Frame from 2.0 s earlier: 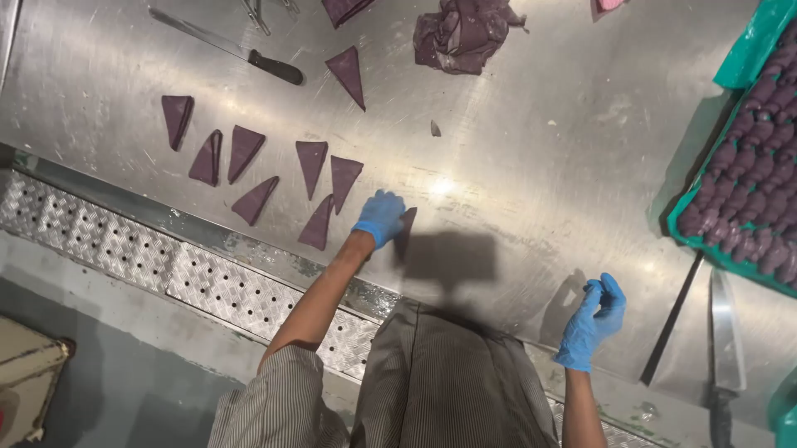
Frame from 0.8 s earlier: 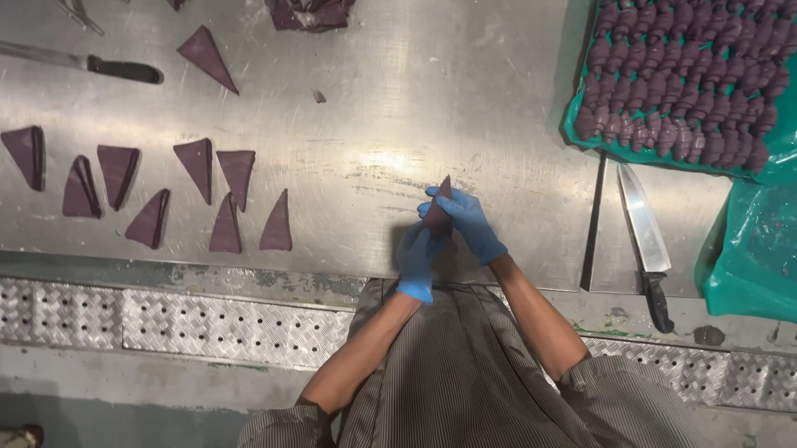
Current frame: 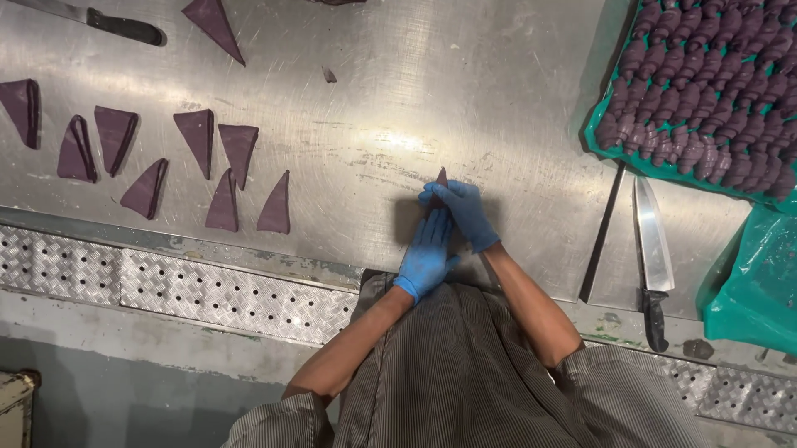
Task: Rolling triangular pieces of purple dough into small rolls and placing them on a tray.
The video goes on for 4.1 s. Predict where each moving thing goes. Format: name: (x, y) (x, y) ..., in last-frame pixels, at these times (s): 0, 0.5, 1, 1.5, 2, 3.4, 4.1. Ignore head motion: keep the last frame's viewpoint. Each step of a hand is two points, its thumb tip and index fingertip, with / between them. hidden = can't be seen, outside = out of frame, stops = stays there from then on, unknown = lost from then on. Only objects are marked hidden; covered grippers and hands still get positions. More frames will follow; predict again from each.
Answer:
purple dough piece: (440, 199) (442, 171) (437, 187) (438, 197) (437, 196) stops
left hand: (458, 259)/(449, 219) (461, 262)/(453, 221) (441, 255)/(443, 224) (418, 233)/(420, 219) (428, 225)/(421, 216) (430, 233)/(427, 217) (431, 220)/(430, 202)
right hand: (437, 189)/(428, 188) (440, 102)/(431, 108) (457, 127)/(458, 108) (456, 236)/(453, 220) (446, 229)/(450, 219) (446, 231)/(444, 218) (440, 221)/(442, 204)

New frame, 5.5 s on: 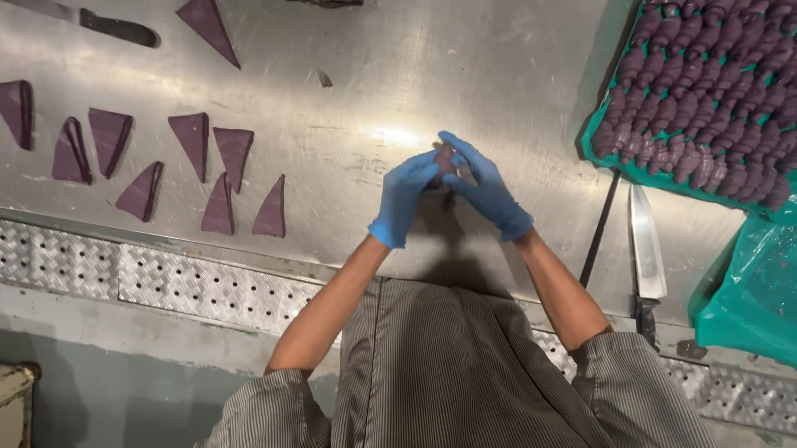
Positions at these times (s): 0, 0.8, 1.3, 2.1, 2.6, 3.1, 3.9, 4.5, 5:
purple dough piece: (443, 163) (477, 183) (489, 183) (501, 181) (548, 176) outside hidden hidden hidden
purple dough piece: (207, 26) (207, 26) (207, 26) (207, 26) (207, 26) (207, 26) (207, 26) (206, 1) (235, 68)
left hand: (433, 165)/(441, 154) (469, 193)/(478, 170) (484, 191)/(497, 165) (494, 191)/(502, 169) (538, 175)/(538, 134) (509, 150)/(500, 112) (484, 186)/(479, 151) outside (267, 70)/(268, 69)
right hand: (446, 174)/(451, 128) (494, 190)/(489, 140) (506, 187)/(504, 141) (516, 187)/(523, 144) (554, 189)/(545, 155) outside outside unknown

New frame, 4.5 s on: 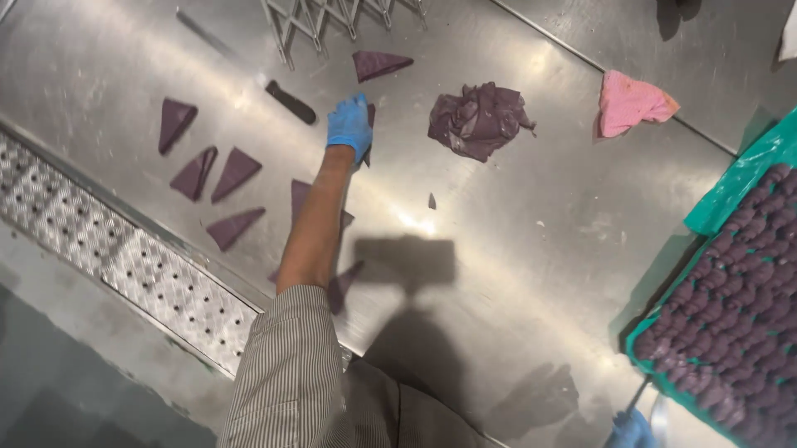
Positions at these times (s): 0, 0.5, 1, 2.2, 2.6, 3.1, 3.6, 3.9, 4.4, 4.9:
purple dough piece: (367, 128) (373, 194) (416, 390) (446, 398) (457, 383) (452, 392) (442, 392) (444, 393) (446, 402) (446, 396)
left hand: (363, 116)/(360, 89) (377, 187)/(379, 187) (390, 407)/(405, 399) (409, 442)/(428, 399) (409, 444)/(427, 399) (407, 432)/(429, 407) (393, 389)/(403, 388) (403, 389)/(404, 379) (395, 405)/(404, 390) (409, 397)/(405, 381)

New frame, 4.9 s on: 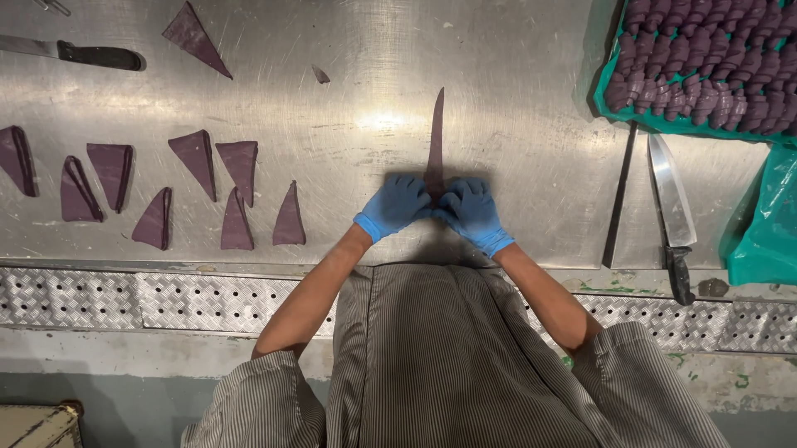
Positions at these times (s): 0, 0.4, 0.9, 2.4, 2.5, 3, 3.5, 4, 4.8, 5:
purple dough piece: (435, 172) (434, 174) (434, 172) (434, 168) (434, 169) (436, 149) (434, 141) (455, 156) (463, 165) (462, 165)
left hand: (429, 212)/(418, 202) (428, 210)/(416, 198) (417, 208)/(427, 201) (432, 200)/(430, 171) (427, 194)/(429, 172) (428, 182)/(446, 156) (421, 145)/(432, 129) (449, 171)/(456, 139) (452, 177)/(462, 146) (452, 177)/(462, 145)
right hand: (435, 214)/(446, 203) (438, 216)/(449, 199) (438, 214)/(440, 203) (435, 196)/(436, 178) (436, 192)/(439, 174) (438, 183)/(443, 165) (447, 152)/(435, 113) (469, 168)/(458, 116) (481, 169)/(476, 114) (480, 170)/(476, 116)

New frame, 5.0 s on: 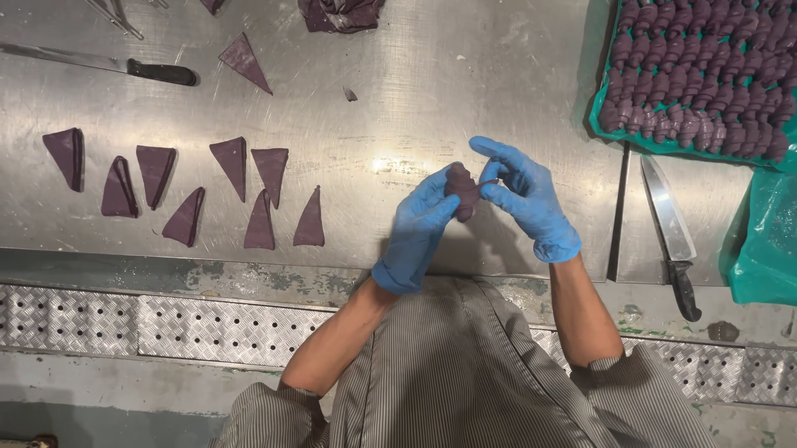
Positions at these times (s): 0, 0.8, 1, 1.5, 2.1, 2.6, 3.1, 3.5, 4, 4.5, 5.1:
purple dough piece: (462, 190) (509, 181) (535, 165) outside outside hidden hidden hidden hidden hidden hidden
purple dough piece: (245, 61) (245, 61) (245, 61) (245, 61) (245, 61) (245, 61) (217, 98) (232, 102) (359, 212) (414, 266) (396, 244)
left hand: (452, 200)/(462, 173) (484, 182)/(504, 161) (505, 165)/(518, 168) (491, 177)/(476, 143) (491, 190)/(476, 155) (356, 192)/(340, 191) (223, 97)/(206, 77) (225, 94)/(222, 80) (352, 221)/(353, 199) (422, 291)/(406, 266) (432, 317)/(434, 309)
right hand: (478, 194)/(475, 147) (516, 190)/(503, 151) (531, 176)/(519, 160) outside outside (546, 182)/(550, 169) (472, 234)/(480, 219) (465, 250)/(473, 237) (403, 233)/(366, 235) (422, 249)/(416, 243) (392, 266)/(385, 257)

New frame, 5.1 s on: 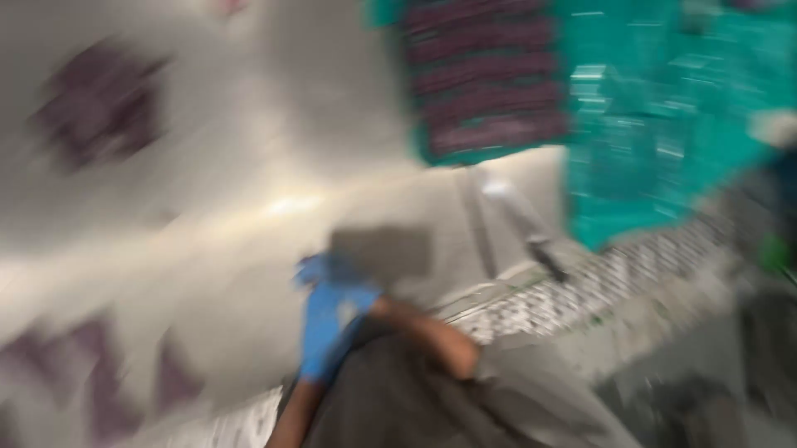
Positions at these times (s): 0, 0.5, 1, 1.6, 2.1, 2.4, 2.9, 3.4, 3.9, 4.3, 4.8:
purple dough piece: (311, 264) (275, 224) (317, 252) (314, 251) (315, 249) (313, 248) (313, 248) (312, 248) (314, 246) (312, 244) (308, 240)
left hand: (374, 322)/(374, 313) (364, 332)/(374, 310) (320, 307)/(313, 283) (302, 292)/(309, 281) (314, 274)/(312, 264) (314, 288)/(316, 275) (324, 287)/(320, 275) (316, 273)/(310, 266) (319, 275)/(314, 264) (320, 271)/(310, 255) (318, 265)/(307, 244)
right hand: (316, 288)/(304, 282) (242, 177)/(241, 186) (340, 237)/(335, 218) (346, 278)/(336, 267) (334, 270)/(335, 259) (342, 281)/(334, 269) (333, 278)/(337, 264) (328, 274)/(333, 259) (333, 273)/(324, 261) (329, 267)/(322, 253) (324, 259)/(316, 244)

